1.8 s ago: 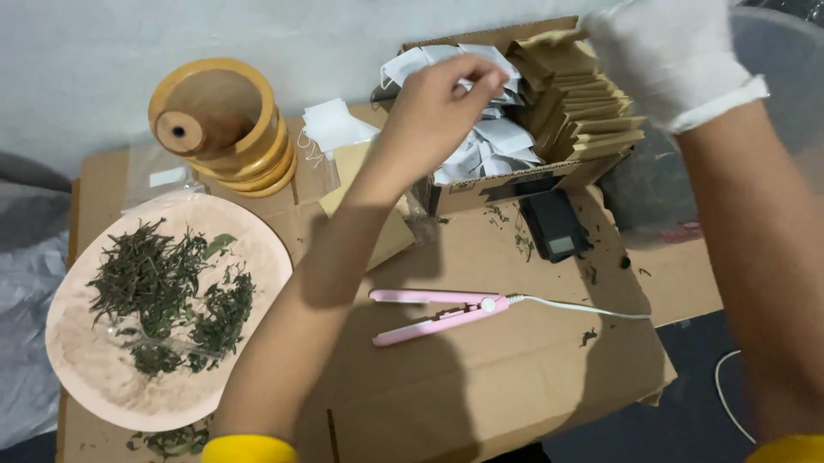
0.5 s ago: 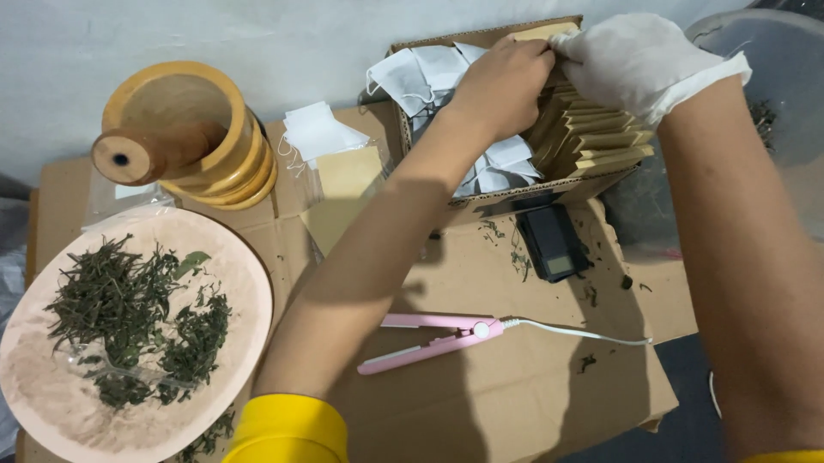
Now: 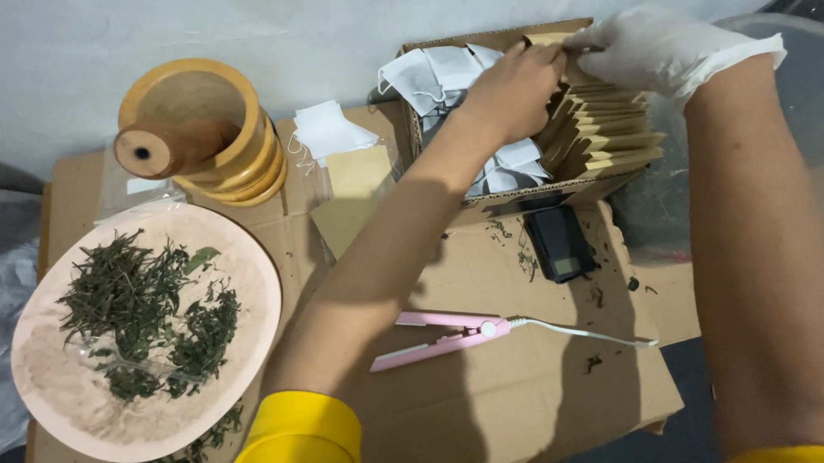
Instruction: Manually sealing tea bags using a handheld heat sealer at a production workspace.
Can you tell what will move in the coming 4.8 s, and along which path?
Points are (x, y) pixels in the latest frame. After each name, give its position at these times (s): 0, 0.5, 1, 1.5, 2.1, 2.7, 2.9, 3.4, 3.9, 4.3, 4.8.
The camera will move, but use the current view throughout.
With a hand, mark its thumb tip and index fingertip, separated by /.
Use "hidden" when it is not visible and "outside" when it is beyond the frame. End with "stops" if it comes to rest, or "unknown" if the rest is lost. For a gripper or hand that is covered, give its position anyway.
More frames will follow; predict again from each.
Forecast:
brown paper pouch: (554, 42) (564, 47) (576, 52) stops
brown paper pouch: (341, 225) (341, 225) (346, 252) (325, 282) (338, 314) (336, 325) (339, 331) (340, 329) (332, 322) (328, 344) (337, 388)
left hand: (527, 94)/(563, 55) (397, 123)/(417, 79) (322, 307)/(333, 279) (355, 319)/(348, 285) (352, 335)/(352, 324) (334, 330)/(340, 334) (336, 331)/(338, 339) (346, 337)/(337, 337) (344, 323)/(325, 332) (339, 332)/(341, 319) (327, 384)/(371, 337)
right hand: (583, 54)/(571, 61) (463, 138)/(458, 88) (372, 287)/(376, 277) (373, 324)/(373, 303) (375, 342)/(359, 321) (371, 339)/(369, 327) (371, 340)/(369, 327) (376, 337)/(371, 321) (357, 333)/(356, 321) (359, 345)/(371, 329) (361, 389)/(377, 368)

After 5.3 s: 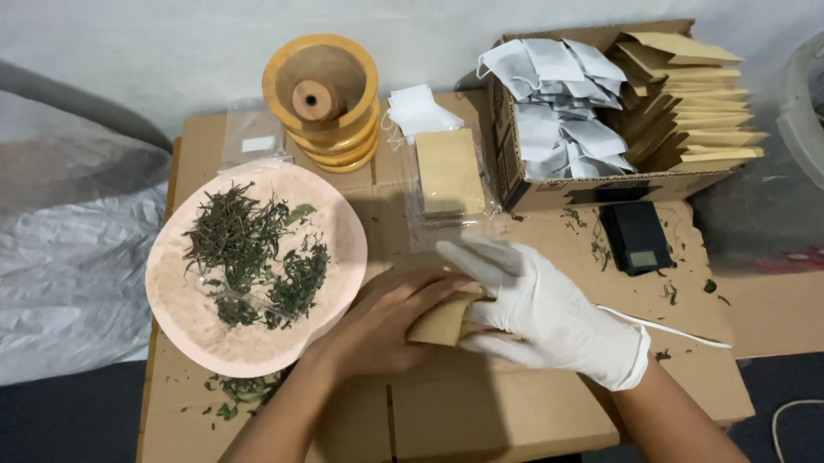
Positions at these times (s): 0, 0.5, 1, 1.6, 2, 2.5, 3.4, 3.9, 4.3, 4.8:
brown paper pouch: (440, 320) (437, 309) (435, 286) (434, 289) (436, 287) (443, 314) (448, 291) (464, 272) (462, 301) (461, 308)
left hand: (438, 342)/(471, 285) (441, 331)/(461, 269) (424, 306)/(439, 239) (449, 311)/(438, 246) (448, 314)/(442, 250) (435, 314)/(472, 278) (396, 257)/(425, 238) (421, 249)/(443, 225) (458, 272)/(475, 255) (464, 287)/(484, 259)
right hand: (466, 338)/(474, 313) (451, 330)/(474, 310) (450, 306)/(453, 294) (448, 311)/(459, 310) (444, 322)/(447, 316) (443, 358)/(454, 332) (458, 358)/(441, 306) (463, 341)/(438, 285) (440, 342)/(415, 292) (438, 347)/(415, 308)

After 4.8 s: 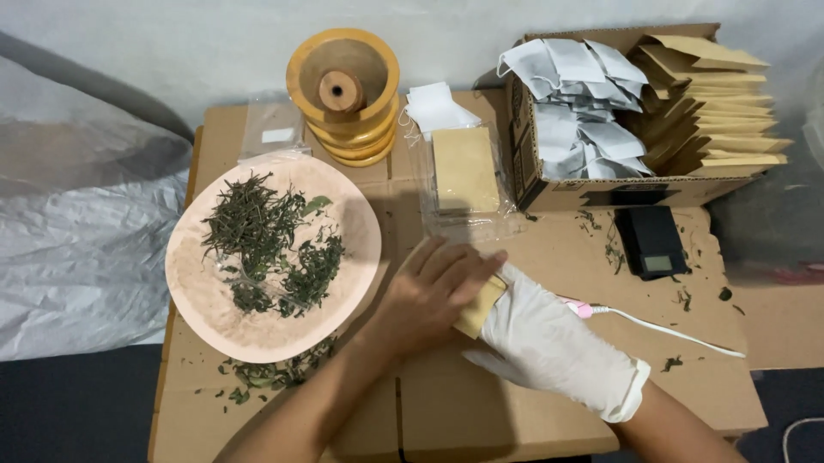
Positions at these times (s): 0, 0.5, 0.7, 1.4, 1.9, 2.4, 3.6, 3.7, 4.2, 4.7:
brown paper pouch: (475, 305) (466, 302) (462, 294) (451, 292) (441, 300) (429, 301) (432, 324) (433, 334) stops
white tea bag with string: (529, 64) (529, 64) (529, 64) (529, 64) (529, 64) (529, 64) (576, 44) (570, 52) (449, 241) (462, 256)
left hand: (478, 284)/(499, 258) (485, 293)/(487, 267) (487, 296)/(487, 263) (478, 303)/(463, 261) (475, 305)/(457, 254) (462, 286)/(454, 240) (474, 370)/(486, 263) (480, 330)/(471, 246) (449, 228)/(447, 221) (459, 248)/(462, 241)
right hand: (451, 343)/(430, 303) (460, 341)/(441, 310) (466, 337)/(448, 311) (480, 335)/(465, 296) (470, 292)/(466, 258) (498, 248)/(494, 225) (586, 61)/(580, 73) (583, 87)/(572, 109) (470, 251)/(470, 216) (479, 239)/(483, 244)

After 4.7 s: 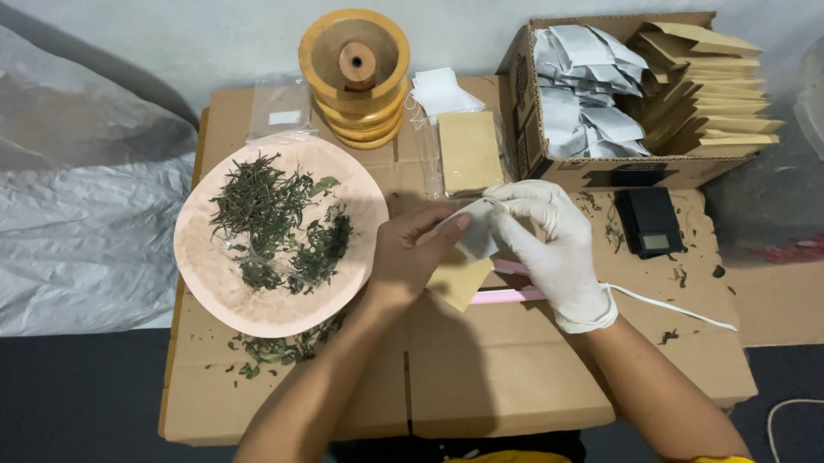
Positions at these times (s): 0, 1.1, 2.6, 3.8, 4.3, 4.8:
pink handheld heat sealer: (509, 284) (509, 284) (514, 286) (545, 213) (518, 238) (521, 246)
left hand: (470, 220)/(473, 213) (467, 230)/(459, 239) (476, 226)/(467, 217) (480, 237)/(478, 223) (477, 240)/(479, 230) (488, 237)/(487, 242)
right hand: (489, 212)/(493, 215) (463, 286)/(483, 248) (505, 300)/(507, 236) (538, 214)/(511, 176) (473, 254)/(492, 216) (479, 247)/(494, 230)

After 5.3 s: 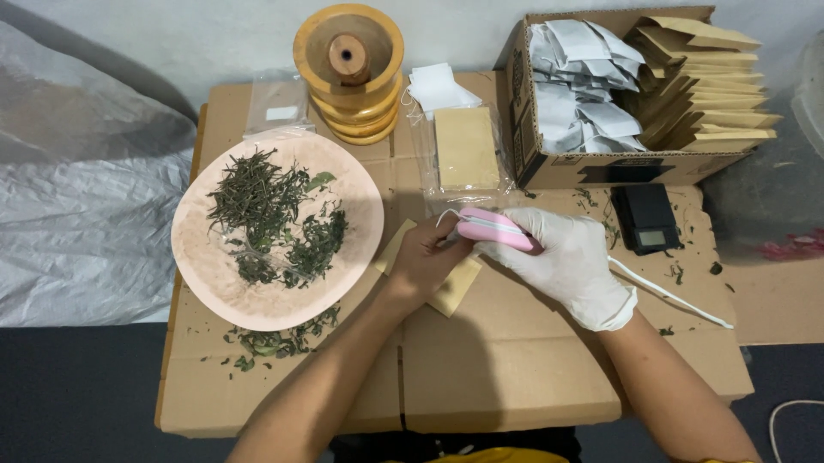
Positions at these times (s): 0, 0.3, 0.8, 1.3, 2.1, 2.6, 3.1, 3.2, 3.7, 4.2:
pink handheld heat sealer: (496, 230) (494, 231) (488, 245) stops
left hand: (476, 232)/(476, 237) (478, 239)/(476, 239) (472, 254)/(467, 256) (471, 259)/(457, 260) (468, 257)/(451, 264) stops
right hand: (467, 238)/(483, 221) (474, 245)/(486, 223) (475, 257)/(485, 238) (459, 260)/(472, 238) (477, 263)/(485, 238) (469, 262)/(480, 237) (474, 263)/(485, 239) (477, 263)/(486, 239) stops

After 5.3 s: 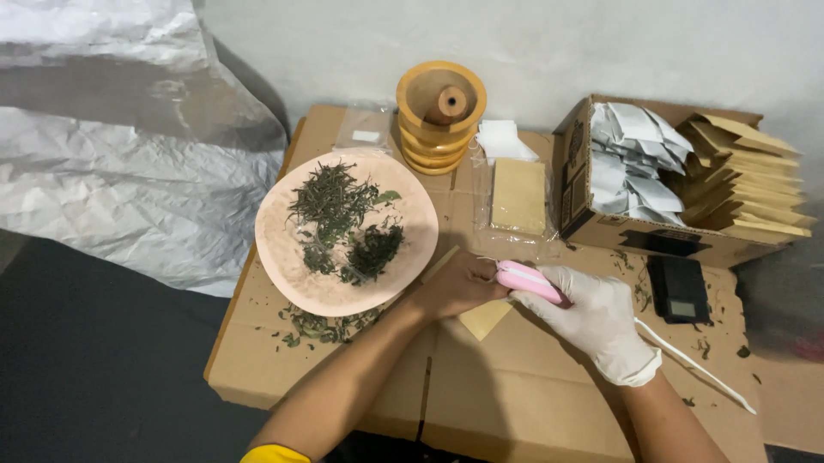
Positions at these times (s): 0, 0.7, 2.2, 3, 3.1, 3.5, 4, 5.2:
left hand: (515, 290)/(484, 300) (510, 291)/(488, 292) (515, 287)/(489, 295) (515, 284)/(494, 291) (515, 285)/(493, 291) (514, 284)/(493, 292) (517, 291)/(501, 290) (519, 285)/(503, 291)

